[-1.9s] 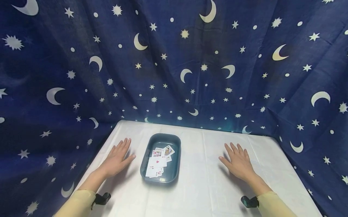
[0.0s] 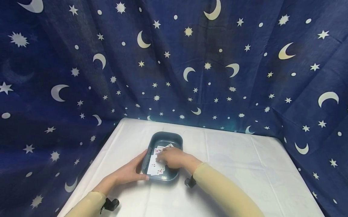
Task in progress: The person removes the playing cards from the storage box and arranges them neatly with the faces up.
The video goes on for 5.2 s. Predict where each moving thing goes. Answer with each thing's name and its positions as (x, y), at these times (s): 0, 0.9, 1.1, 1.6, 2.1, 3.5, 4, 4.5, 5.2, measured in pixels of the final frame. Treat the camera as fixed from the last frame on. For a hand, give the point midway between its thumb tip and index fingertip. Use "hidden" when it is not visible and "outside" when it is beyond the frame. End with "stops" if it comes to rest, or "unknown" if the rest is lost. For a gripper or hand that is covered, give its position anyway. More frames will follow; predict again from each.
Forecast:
ace of hearts playing card: (157, 160) (160, 160) (160, 160) (160, 161) (163, 153) (200, 149) (199, 151) stops
right hand: (162, 162) (162, 163) (161, 162) (162, 163) (166, 155) (204, 151) (202, 153) stops

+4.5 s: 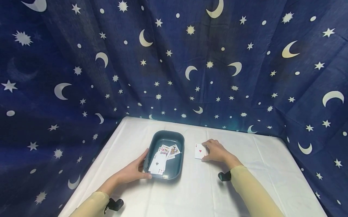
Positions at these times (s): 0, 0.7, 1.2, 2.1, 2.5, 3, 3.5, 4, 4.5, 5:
right hand: (203, 153) (203, 153) (203, 153) (194, 144) (179, 147) (165, 158) (160, 164) (162, 163) stops

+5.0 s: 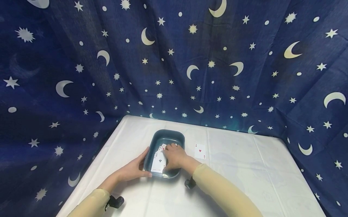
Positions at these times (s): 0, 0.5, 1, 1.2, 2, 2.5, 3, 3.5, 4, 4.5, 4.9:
ace of clubs playing card: (160, 160) (160, 161) (159, 160) (159, 160) (159, 160) (165, 151) (179, 143) (202, 140) (213, 143) (216, 149) (216, 152)
right hand: (164, 163) (164, 163) (162, 161) (162, 163) (162, 161) (168, 153) (182, 144) (205, 141) (217, 145) (220, 151) (219, 153)

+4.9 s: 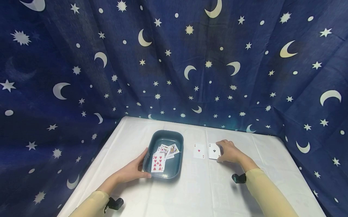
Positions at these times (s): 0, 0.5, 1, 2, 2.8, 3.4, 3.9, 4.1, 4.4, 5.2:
right hand: (218, 153) (218, 155) (217, 155) (217, 155) (217, 155) (212, 145) (187, 144) (178, 147) (169, 155) (161, 165)

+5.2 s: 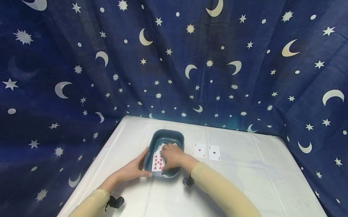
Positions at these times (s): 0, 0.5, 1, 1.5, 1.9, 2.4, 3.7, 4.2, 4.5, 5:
nine of hearts playing card: (158, 163) (158, 162) (158, 162) (158, 162) (158, 162) (157, 163) (158, 164) (158, 160) (159, 156) (168, 149)
right hand: (162, 164) (161, 164) (162, 164) (161, 164) (160, 163) (160, 164) (160, 165) (160, 161) (161, 157) (170, 150)

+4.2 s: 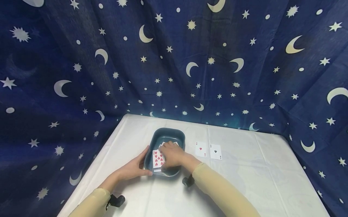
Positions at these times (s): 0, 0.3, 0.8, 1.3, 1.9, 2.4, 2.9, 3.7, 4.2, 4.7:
nine of hearts playing card: (159, 159) (160, 154) (168, 148) (196, 140) (224, 148) (229, 153) stops
right hand: (160, 159) (162, 155) (171, 149) (199, 142) (227, 149) (232, 154) stops

